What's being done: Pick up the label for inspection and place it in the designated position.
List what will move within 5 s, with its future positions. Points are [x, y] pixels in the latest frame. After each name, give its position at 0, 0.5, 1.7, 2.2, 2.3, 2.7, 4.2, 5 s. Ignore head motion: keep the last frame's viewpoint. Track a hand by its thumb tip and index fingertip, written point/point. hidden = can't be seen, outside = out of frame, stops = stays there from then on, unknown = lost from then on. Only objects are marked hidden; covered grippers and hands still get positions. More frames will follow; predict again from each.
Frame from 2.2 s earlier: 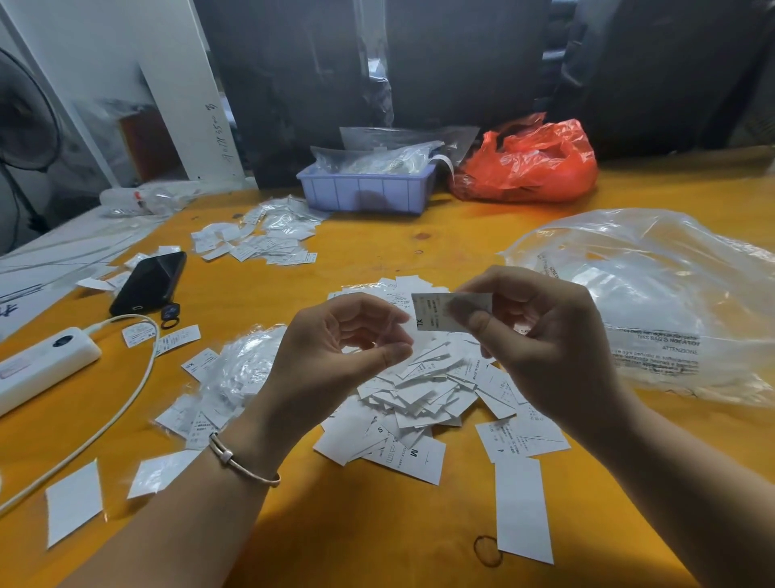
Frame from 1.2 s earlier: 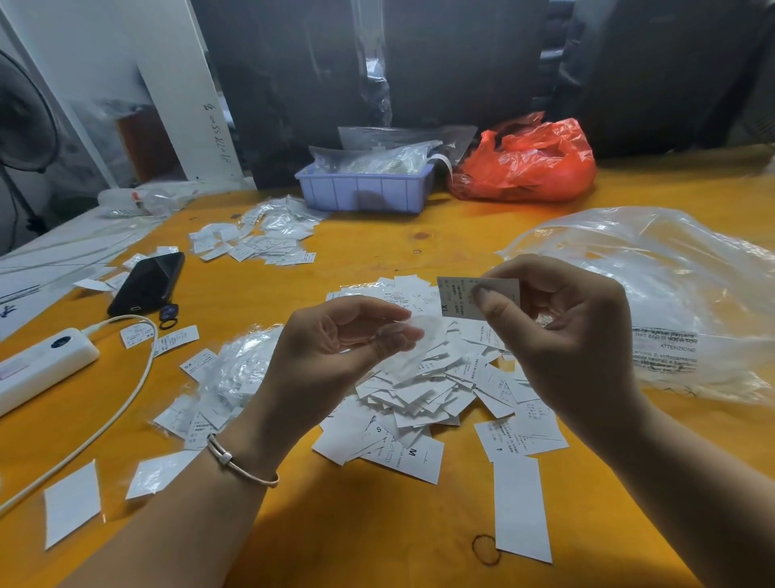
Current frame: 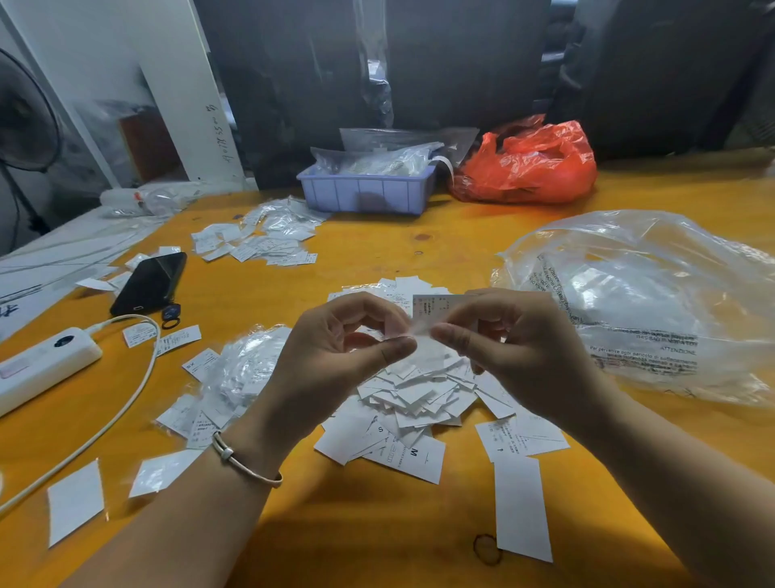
white printed label: [441, 309] [486, 251] [464, 333] [459, 345] [464, 336] [456, 345] [397, 345] [345, 349]
small clear plastic sleeve: [421, 332] [425, 340] [421, 366] [422, 372] [425, 372] [425, 371] [399, 345] [344, 352]
left hand: [419, 342]/[405, 336] [409, 345]/[408, 327] [411, 345]/[420, 336] [418, 351]/[427, 350] [418, 353]/[426, 349] [418, 353]/[424, 348] [408, 330]/[415, 321] [349, 317]/[352, 316]
right hand: [433, 330]/[435, 336] [491, 278]/[473, 261] [476, 337]/[480, 326] [473, 349]/[471, 342] [475, 344]/[472, 336] [472, 352]/[464, 345] [421, 343]/[429, 326] [463, 296]/[470, 301]

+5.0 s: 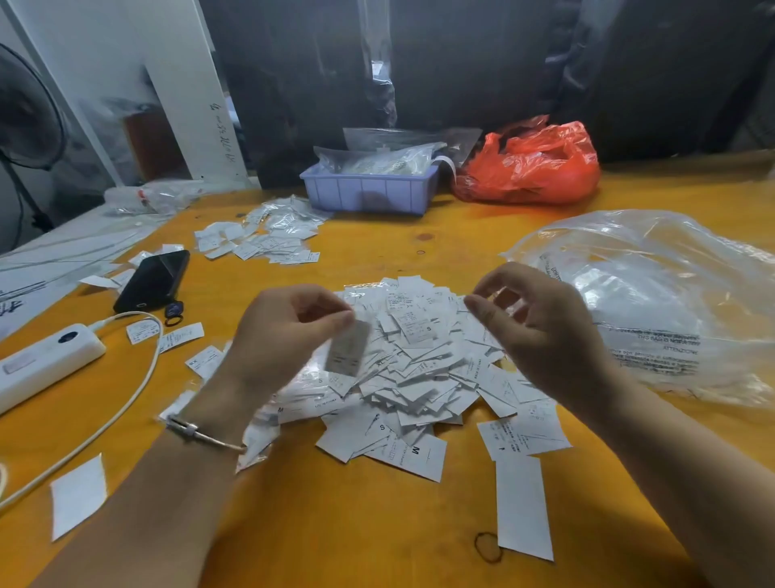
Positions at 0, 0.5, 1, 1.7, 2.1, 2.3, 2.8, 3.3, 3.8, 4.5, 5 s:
small clear plastic sleeve: hidden hidden hidden hidden [546, 288] [450, 332] [378, 304] [368, 309] [371, 310] [382, 319] [401, 335]
left hand: [352, 315]/[354, 315] [288, 339]/[287, 332] [355, 323]/[355, 312] [375, 337]/[380, 329] [382, 333]/[384, 329] [421, 331]/[418, 303] [375, 308]/[367, 322] [364, 315]/[357, 310] [365, 312]/[358, 311] [375, 323]/[382, 321] [398, 336]/[397, 335]
right hand: [466, 295]/[473, 300] [559, 308]/[594, 282] [588, 308]/[590, 285] [569, 259]/[598, 288] [552, 242]/[552, 241] [460, 300]/[460, 299] [464, 327]/[458, 313] [423, 360]/[415, 328] [426, 340]/[404, 310] [419, 372]/[422, 340] [439, 350]/[451, 349]

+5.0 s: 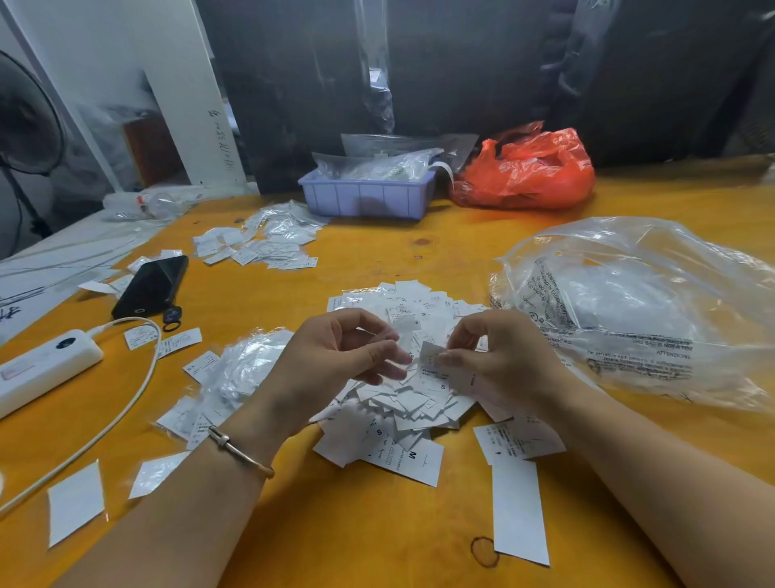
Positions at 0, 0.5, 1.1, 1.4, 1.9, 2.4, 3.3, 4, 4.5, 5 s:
small clear plastic sleeve: [397, 339] [395, 321] [400, 331] [405, 331] [405, 329] [403, 323] [400, 345] [417, 361] [418, 367] [409, 367]
white printed label: [446, 366] [461, 296] [453, 287] [454, 287] [452, 293] [441, 310] [431, 340] [424, 358] [419, 367] [409, 367]
left hand: [394, 341]/[393, 340] [397, 331]/[399, 326] [396, 330]/[411, 317] [395, 325]/[415, 306] [395, 329]/[411, 308] [396, 330]/[413, 315] [391, 321]/[388, 328] [413, 377]/[418, 370] [420, 379]/[419, 344] [419, 369]/[418, 332]
right hand: [436, 354]/[447, 353] [477, 287]/[476, 286] [463, 290]/[473, 285] [467, 288]/[478, 286] [463, 297]/[477, 295] [462, 310]/[465, 306] [442, 346]/[453, 340] [439, 361]/[436, 351] [426, 346]/[423, 330] [426, 346]/[414, 336]

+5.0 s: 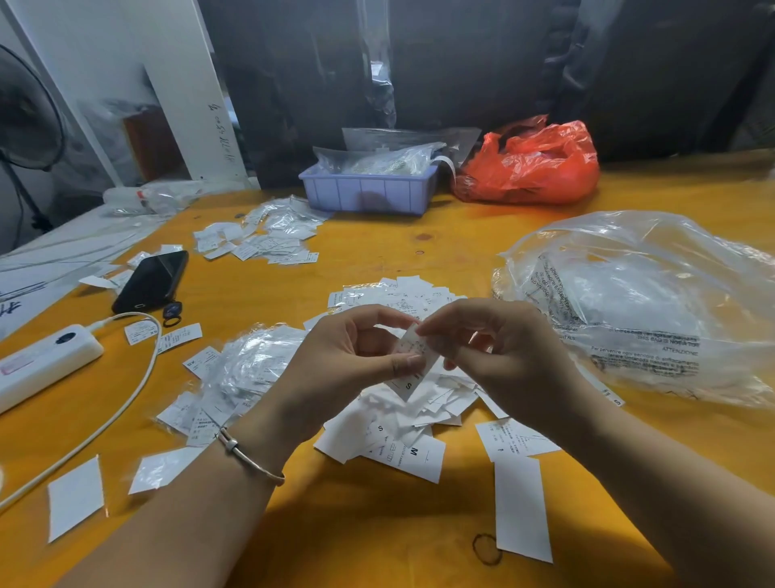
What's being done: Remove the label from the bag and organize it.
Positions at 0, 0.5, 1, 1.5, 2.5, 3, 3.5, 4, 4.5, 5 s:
small clear plastic sleeve: [411, 363] [407, 372] [399, 379] [402, 363] hidden hidden hidden hidden hidden hidden
white printed label: [411, 363] [407, 374] [398, 385] [402, 368] hidden hidden hidden hidden hidden hidden
left hand: [421, 364]/[420, 328] [428, 369]/[428, 328] [421, 359]/[422, 319] [409, 337]/[410, 307] [298, 336]/[297, 336] [398, 316]/[396, 297] [409, 359]/[419, 326] [405, 342]/[403, 345] [395, 342]/[401, 338] [410, 340]/[406, 344]
right hand: [429, 341]/[416, 331] [428, 345]/[412, 341] [422, 323]/[412, 352] [422, 342]/[429, 349] [430, 385]/[432, 343] [453, 309]/[446, 318] [438, 372]/[439, 370] [536, 272]/[542, 286] [588, 291]/[584, 301] [478, 299]/[473, 306]

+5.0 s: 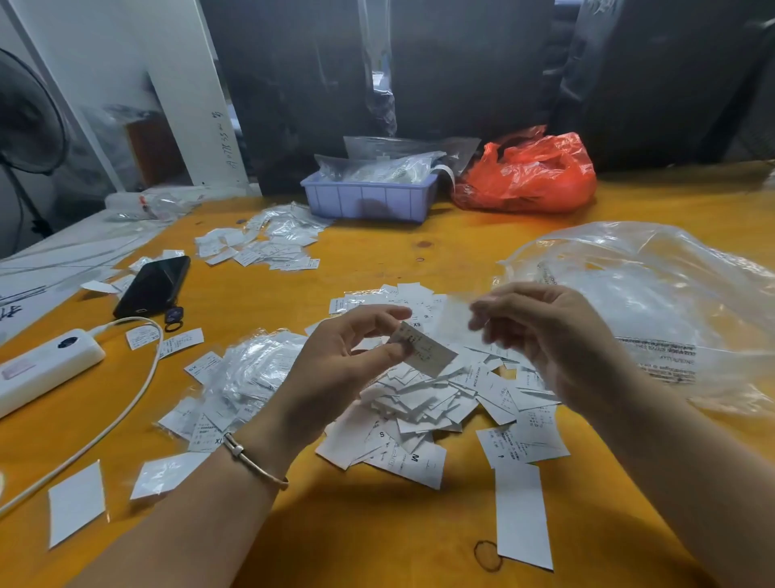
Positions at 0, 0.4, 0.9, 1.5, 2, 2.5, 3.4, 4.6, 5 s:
white printed label: [423, 349] [436, 359] [490, 288] [462, 291] [436, 324] [435, 338] [431, 327] [463, 320] [465, 321]
small clear plastic sleeve: [458, 320] [439, 328] [424, 329] [423, 336] [421, 348] [420, 365] [428, 365] [414, 360] [418, 369]
left hand: [412, 347]/[408, 351] [424, 355]/[425, 353] [405, 343]/[399, 321] [411, 346]/[402, 305] [413, 349]/[406, 310] [429, 370]/[431, 363] [427, 364]/[428, 355] [420, 359]/[417, 348] [421, 362]/[420, 354]
right hand: [479, 307]/[474, 314] [460, 339]/[449, 318] [497, 284]/[497, 275] [476, 317]/[459, 310] [445, 344]/[439, 350] [434, 363]/[441, 367] [430, 353]/[435, 358] [474, 331]/[452, 302] [474, 331]/[454, 301]

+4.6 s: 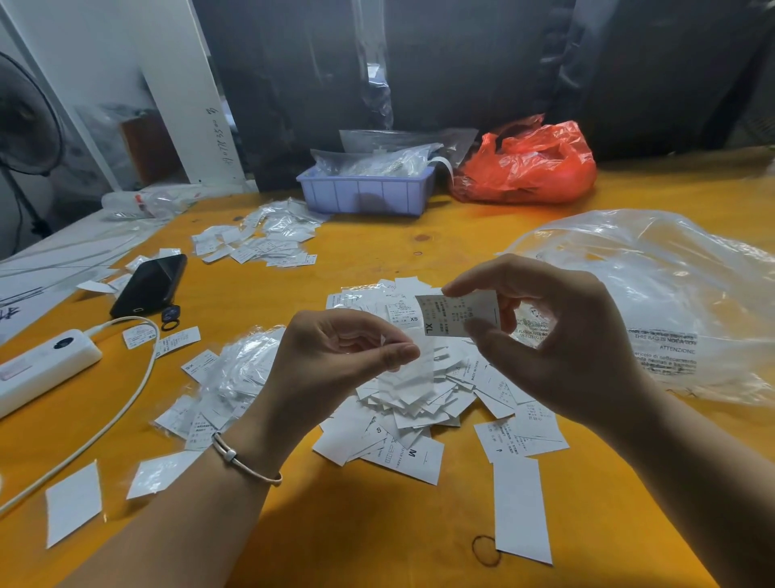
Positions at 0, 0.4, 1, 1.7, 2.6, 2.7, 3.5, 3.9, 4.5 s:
white printed label: [458, 313] [459, 314] [455, 333] [449, 361] [421, 349] [413, 363] [418, 349] [301, 345] hidden
small clear plastic sleeve: [409, 354] [413, 364] [421, 392] [426, 393] [419, 353] [413, 364] [418, 350] [301, 348] hidden
left hand: [415, 353]/[411, 342] [415, 357]/[415, 349] [430, 382]/[429, 376] [431, 388]/[430, 386] [419, 355]/[421, 354] [421, 355]/[422, 354] [405, 336]/[409, 331] [302, 319]/[305, 326] [293, 315]/[290, 302]
right hand: [469, 323]/[445, 295] [469, 324]/[448, 294] [468, 329]/[443, 318] [475, 345]/[431, 346] [447, 329]/[433, 312] [438, 338]/[422, 325] [442, 330]/[434, 304] [496, 298]/[481, 281] [573, 304]/[578, 287]

